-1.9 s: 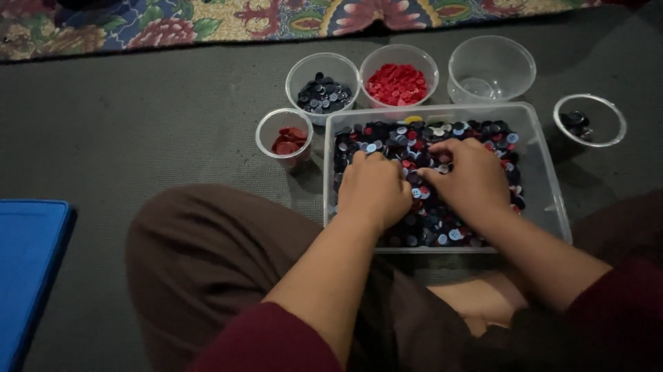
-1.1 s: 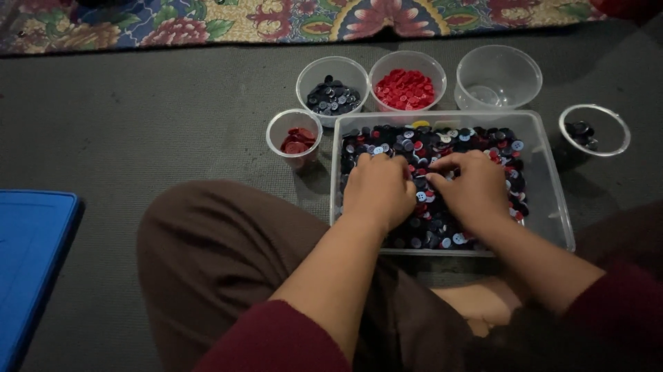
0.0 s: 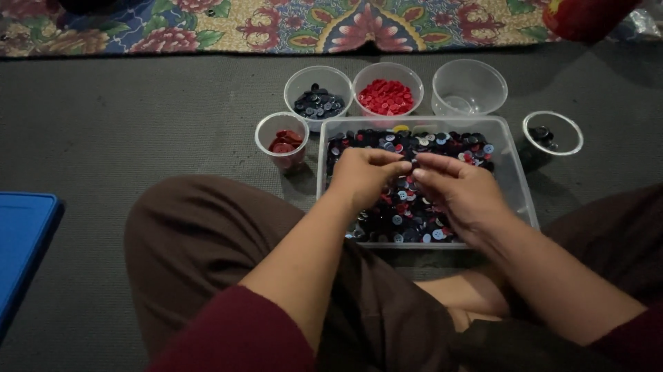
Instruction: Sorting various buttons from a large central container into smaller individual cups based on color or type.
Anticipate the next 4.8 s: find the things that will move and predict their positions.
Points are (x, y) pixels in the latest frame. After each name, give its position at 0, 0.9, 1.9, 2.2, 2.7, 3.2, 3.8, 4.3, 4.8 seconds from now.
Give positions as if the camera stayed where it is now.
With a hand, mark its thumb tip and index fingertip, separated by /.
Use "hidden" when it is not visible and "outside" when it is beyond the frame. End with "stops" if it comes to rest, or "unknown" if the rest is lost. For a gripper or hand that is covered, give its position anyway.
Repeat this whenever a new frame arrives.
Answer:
dark navy button: (413, 163) (418, 162) (395, 171) hidden hidden hidden hidden hidden hidden
handful of mixed buttons: hidden hidden hidden hidden hidden hidden (406, 218) (410, 170) hidden
left hand: (406, 170)/(402, 162) (409, 172)/(412, 154) (395, 181)/(390, 178) (335, 101)/(326, 102) (399, 216)/(385, 172) (383, 180)/(383, 164) (408, 239)/(373, 208) (383, 165)/(378, 144) (388, 175)/(387, 173)
right hand: (414, 176)/(419, 156) (421, 175)/(425, 157) (428, 176)/(427, 160) (436, 181)/(439, 162) (441, 206)/(445, 186) (443, 193)/(451, 176) (415, 229)/(434, 218) (440, 166)/(442, 150) (454, 186)/(452, 177)

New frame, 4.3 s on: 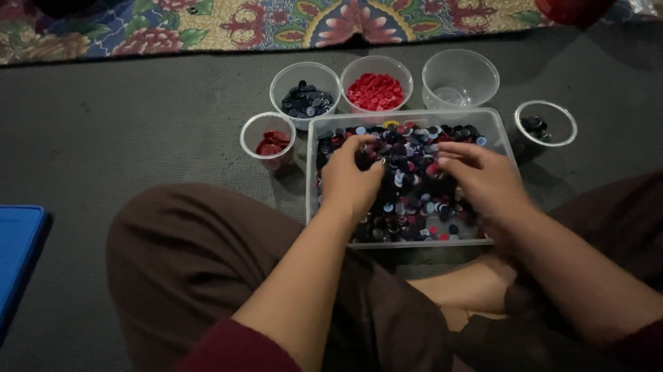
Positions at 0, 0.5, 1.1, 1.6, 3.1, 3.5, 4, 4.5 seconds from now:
left hand: (378, 164)/(373, 142) (383, 174)/(382, 171) (402, 164)/(395, 155) (406, 165)/(396, 149) (380, 169)/(382, 164) (369, 167)/(370, 163) (369, 165)/(368, 164) (341, 115)/(338, 116)
right hand: (437, 163)/(438, 146) (451, 182)/(449, 173) (447, 181)/(443, 179) (449, 183)/(446, 179) (420, 193)/(417, 179) (396, 167)/(394, 149) (419, 185)/(419, 176) (429, 190)/(428, 180)

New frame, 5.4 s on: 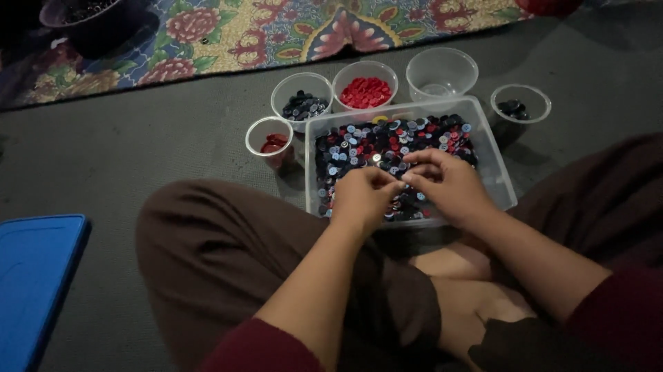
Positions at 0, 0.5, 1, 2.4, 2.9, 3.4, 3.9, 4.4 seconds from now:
handful of mixed buttons: hidden hidden hidden (386, 197) (394, 169) hidden hidden hidden
left hand: (401, 193)/(398, 189) (396, 187)/(395, 182) (315, 112)/(327, 126) (395, 216)/(378, 195) (371, 167)/(368, 158) (386, 203)/(385, 194) (387, 200)/(386, 186) (391, 187)/(389, 187)
right hand: (408, 182)/(405, 160) (410, 187)/(408, 162) (404, 192)/(398, 182) (385, 210)/(402, 211) (404, 146)/(405, 141) (400, 187)/(404, 176) (400, 198)/(399, 193) (406, 191)/(403, 189)

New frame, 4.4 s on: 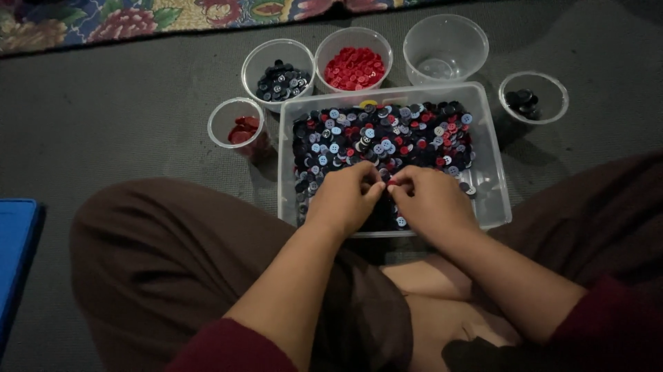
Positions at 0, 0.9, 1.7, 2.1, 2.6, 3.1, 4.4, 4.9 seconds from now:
dark navy button: hidden (392, 189) (392, 167) hidden hidden hidden hidden hidden
dark navy button: hidden hidden hidden hidden hidden hidden (382, 172) (284, 78)
left hand: (380, 189)/(379, 187) (387, 195)/(388, 183) (381, 174)/(387, 166) (369, 170)/(374, 161) (339, 165)/(344, 165) (344, 163)/(353, 163) (373, 182)/(377, 175) (292, 82)/(279, 77)
right hand: (398, 192)/(395, 188) (400, 193)/(394, 184) (415, 171)/(413, 171) (409, 185)/(408, 176) (369, 162)/(369, 146) (384, 178)/(391, 171) (391, 181)/(385, 176) (393, 179)/(393, 167)

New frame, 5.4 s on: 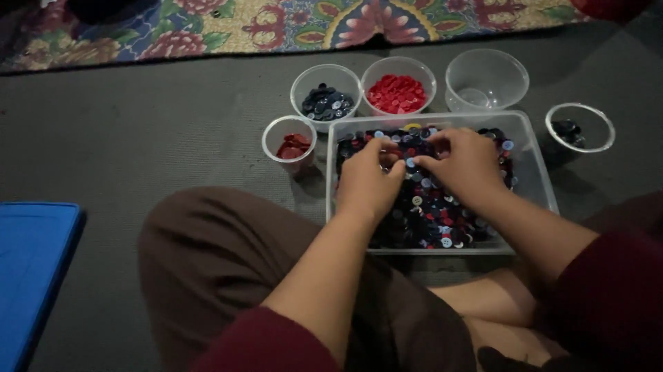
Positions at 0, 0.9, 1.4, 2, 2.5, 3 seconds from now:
dark navy button: hidden hidden hidden (411, 150) (397, 150) hidden
left hand: (400, 167)/(395, 152) (407, 160)/(404, 153) (407, 142)/(422, 132) (402, 154)/(408, 146) (390, 151)/(386, 146) (326, 71)/(325, 71)
right hand: (418, 165)/(431, 147) (453, 168)/(461, 146) (453, 169)/(460, 150) (454, 172)/(460, 152) (449, 179)/(457, 157) (443, 188)/(446, 173)

